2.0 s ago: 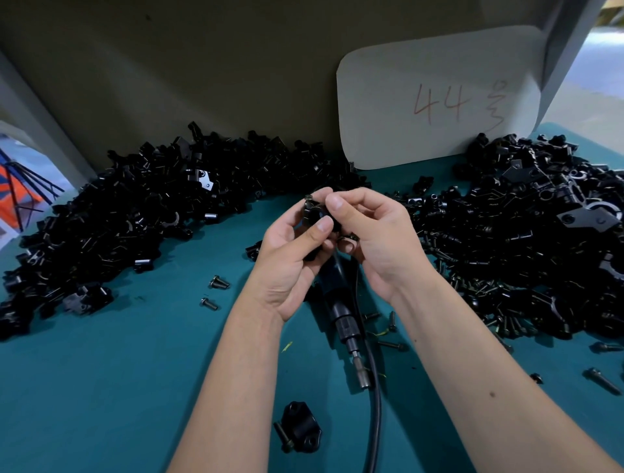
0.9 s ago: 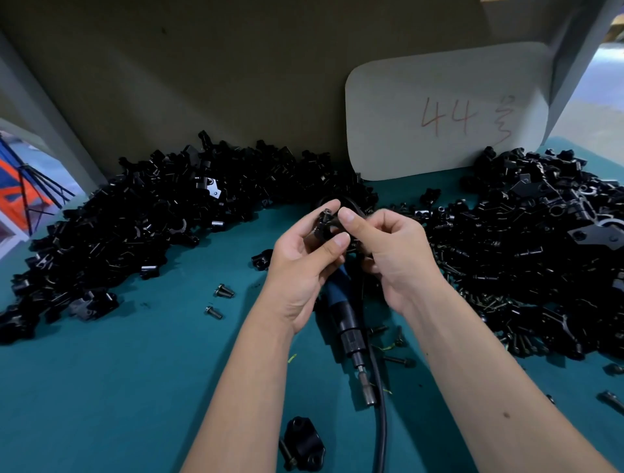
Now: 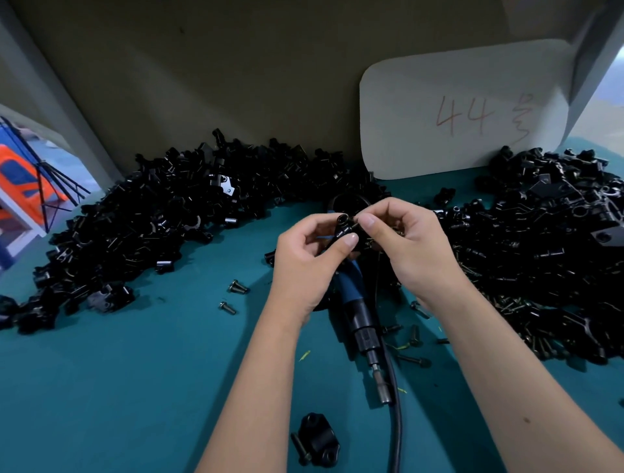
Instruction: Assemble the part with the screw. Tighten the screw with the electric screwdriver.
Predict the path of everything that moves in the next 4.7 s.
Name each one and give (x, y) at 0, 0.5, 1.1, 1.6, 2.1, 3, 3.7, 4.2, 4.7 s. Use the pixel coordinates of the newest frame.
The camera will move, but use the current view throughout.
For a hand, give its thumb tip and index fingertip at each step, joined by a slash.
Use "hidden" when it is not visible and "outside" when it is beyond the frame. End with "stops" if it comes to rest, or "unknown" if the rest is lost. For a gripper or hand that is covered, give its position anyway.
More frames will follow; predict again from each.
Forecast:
blue electric screwdriver: (353, 295) (353, 295) (353, 295) (353, 295) (353, 295) (353, 295) (353, 295) (353, 284) (436, 218)
black clamp assembly with screws: (346, 232) (350, 230) (349, 233) (350, 236) (345, 238) (349, 240) (321, 235) (286, 252) (309, 283)
left hand: (352, 238)/(347, 222) (358, 240)/(354, 214) (358, 243)/(351, 220) (358, 247)/(351, 224) (358, 252)/(351, 228) (355, 255)/(349, 235) (326, 220)/(321, 245) (287, 234)/(286, 248) (317, 272)/(302, 280)
right hand: (363, 216)/(358, 224) (363, 211)/(369, 230) (362, 218)/(366, 239) (359, 205)/(375, 246) (350, 214)/(366, 249) (352, 211)/(368, 253) (324, 244)/(341, 251) (331, 257)/(347, 259) (424, 173)/(426, 190)

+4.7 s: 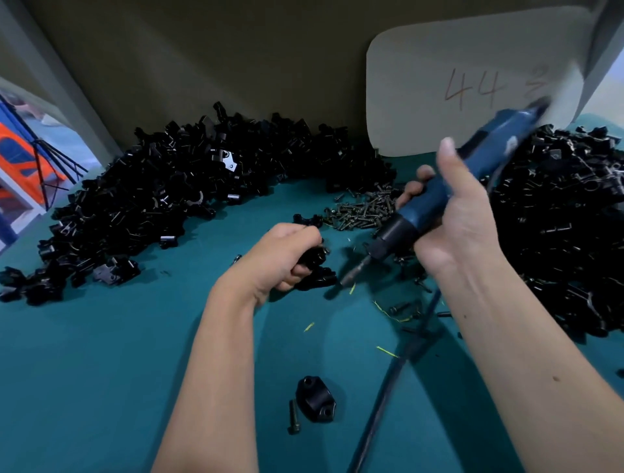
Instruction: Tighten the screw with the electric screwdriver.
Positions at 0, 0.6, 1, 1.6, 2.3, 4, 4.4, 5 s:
blue electric screwdriver: (444, 190) (473, 190) (472, 189) (475, 184) (475, 180) hidden hidden hidden
black clamp assembly with screws: (313, 257) (325, 268) (329, 269) (332, 268) (331, 266) hidden hidden hidden
left hand: (321, 245)/(306, 253) (333, 257)/(318, 269) (337, 256)/(324, 266) (343, 245)/(329, 256) (340, 248)/(333, 258) unknown
right hand: (433, 144)/(434, 163) (488, 143)/(469, 173) (487, 144)/(470, 173) (501, 137)/(473, 168) (498, 132)/(467, 163) unknown

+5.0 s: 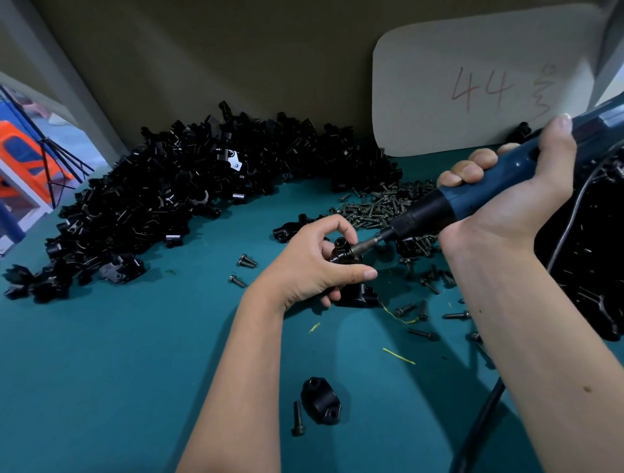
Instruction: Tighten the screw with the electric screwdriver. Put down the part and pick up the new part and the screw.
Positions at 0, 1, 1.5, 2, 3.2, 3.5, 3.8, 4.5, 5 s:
blue electric screwdriver: hidden hidden hidden hidden hidden (393, 247) (377, 264) (371, 263) (371, 263)
black clamp assembly with screws: hidden hidden hidden hidden hidden (308, 222) (339, 221) (616, 162) hidden

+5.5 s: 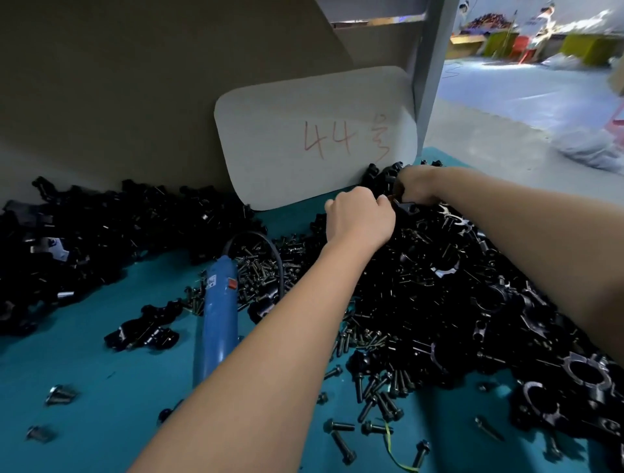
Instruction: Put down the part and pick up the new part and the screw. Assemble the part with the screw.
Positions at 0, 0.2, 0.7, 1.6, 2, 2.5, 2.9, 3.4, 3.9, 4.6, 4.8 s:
black clamp half: hidden hidden (273, 202) (229, 226) (217, 259) (208, 282) (206, 280) (223, 285) (209, 288) (175, 297) (176, 291)
black clamp bracket with flat plate: hidden hidden hidden (149, 240) (157, 308) (164, 308) (164, 312) (151, 319) (143, 315) (164, 317) (165, 316)
left hand: (376, 191)/(373, 217) (362, 188)/(361, 218) (188, 247)/(204, 251) (171, 237)/(149, 225) (175, 314)/(157, 280) (171, 329)/(169, 290) (182, 319)/(168, 289) (117, 303)/(154, 294) (164, 300)/(163, 284) (164, 308)/(165, 279) (164, 309)/(168, 284)
right hand: (410, 201)/(409, 198) (410, 199)/(410, 194) (273, 177)/(252, 196) (232, 211)/(227, 229) (223, 275)/(208, 248) (201, 291)/(200, 260) (205, 299)/(188, 258) (202, 287)/(202, 267) (201, 303)/(198, 277) (178, 300)/(177, 289) (179, 294)/(183, 277)

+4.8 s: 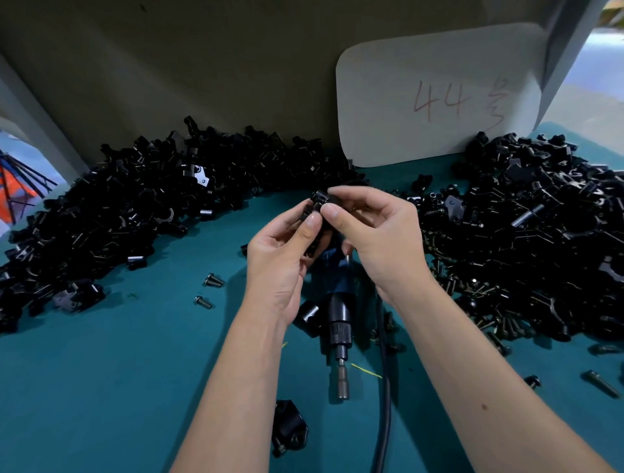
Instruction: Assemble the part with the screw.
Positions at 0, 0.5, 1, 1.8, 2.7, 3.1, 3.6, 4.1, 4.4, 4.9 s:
black clamp half: (324, 208) (318, 215) (330, 221) (337, 227) (320, 220) (316, 222) (322, 221) (328, 223) (321, 221) (314, 222)
black clamp bracket with flat plate: (313, 226) (313, 236) (321, 242) (328, 244) (316, 238) (309, 244) (314, 242) (319, 244) (312, 243) (306, 243)
dark metal screw: hidden hidden hidden (351, 208) (308, 206) (301, 210) (309, 210) (315, 211) (307, 210) (301, 210)
dark metal screw: hidden hidden hidden hidden hidden (392, 240) (364, 194) (346, 210) (362, 195) hidden
left hand: (316, 219)/(316, 202) (317, 220)/(320, 210) (329, 231)/(326, 223) (342, 238)/(333, 227) (317, 220)/(311, 221) (320, 228)/(313, 225) (331, 230)/(323, 224) (338, 232)/(331, 223) (330, 230)/(322, 223) (322, 227)/(316, 225)
right hand: (326, 210)/(329, 197) (328, 223)/(322, 199) (416, 252)/(401, 249) (354, 205)/(351, 198) (414, 239)/(384, 212) (394, 242)/(392, 231) (373, 195)/(363, 182) (353, 209)/(339, 199) (373, 198)/(366, 192) (388, 282)/(393, 278)

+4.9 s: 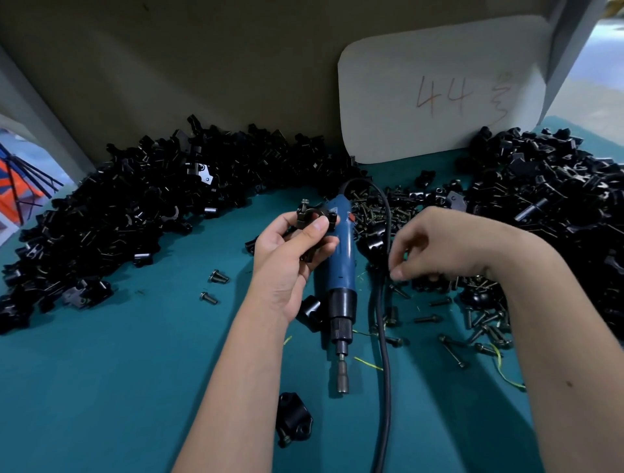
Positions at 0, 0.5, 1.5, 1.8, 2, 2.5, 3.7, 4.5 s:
black clamp half: (317, 217) (322, 218) (322, 217) (316, 224) (317, 229) (321, 229) (330, 216) (336, 232)
black clamp bracket with flat plate: (309, 239) (314, 239) (314, 239) (307, 245) (307, 248) (311, 248) (323, 241) (331, 245)
dark metal screw: (303, 206) (308, 206) (310, 204) hidden hidden hidden (318, 203) hidden
dark metal screw: hidden (374, 232) (337, 203) hidden hidden hidden (339, 198) hidden
left hand: (325, 222)/(318, 221) (330, 224)/(322, 220) (331, 225)/(327, 216) (313, 211)/(323, 216) (312, 215)/(321, 210) (316, 211)/(333, 213) (318, 213)/(337, 199) (330, 217)/(332, 205)
right hand: (390, 277)/(395, 272) (378, 226)/(379, 223) (341, 200)/(339, 205) (327, 211)/(331, 215) (320, 212)/(328, 217) (328, 202)/(324, 214) (339, 193)/(342, 205) (334, 203)/(349, 222)

